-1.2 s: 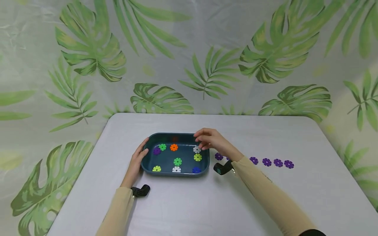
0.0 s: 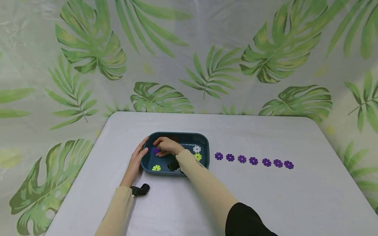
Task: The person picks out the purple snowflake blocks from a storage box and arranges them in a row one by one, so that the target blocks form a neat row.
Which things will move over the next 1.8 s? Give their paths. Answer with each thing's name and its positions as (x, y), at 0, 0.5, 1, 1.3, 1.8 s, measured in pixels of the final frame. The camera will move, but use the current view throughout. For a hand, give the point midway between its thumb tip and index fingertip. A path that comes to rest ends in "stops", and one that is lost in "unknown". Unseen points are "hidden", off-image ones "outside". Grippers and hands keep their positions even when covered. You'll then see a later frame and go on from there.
purple snowflake block: (157, 150) (156, 152) (171, 143) (197, 139) hidden
right hand: (159, 145) (159, 148) (174, 139) (200, 135) unknown

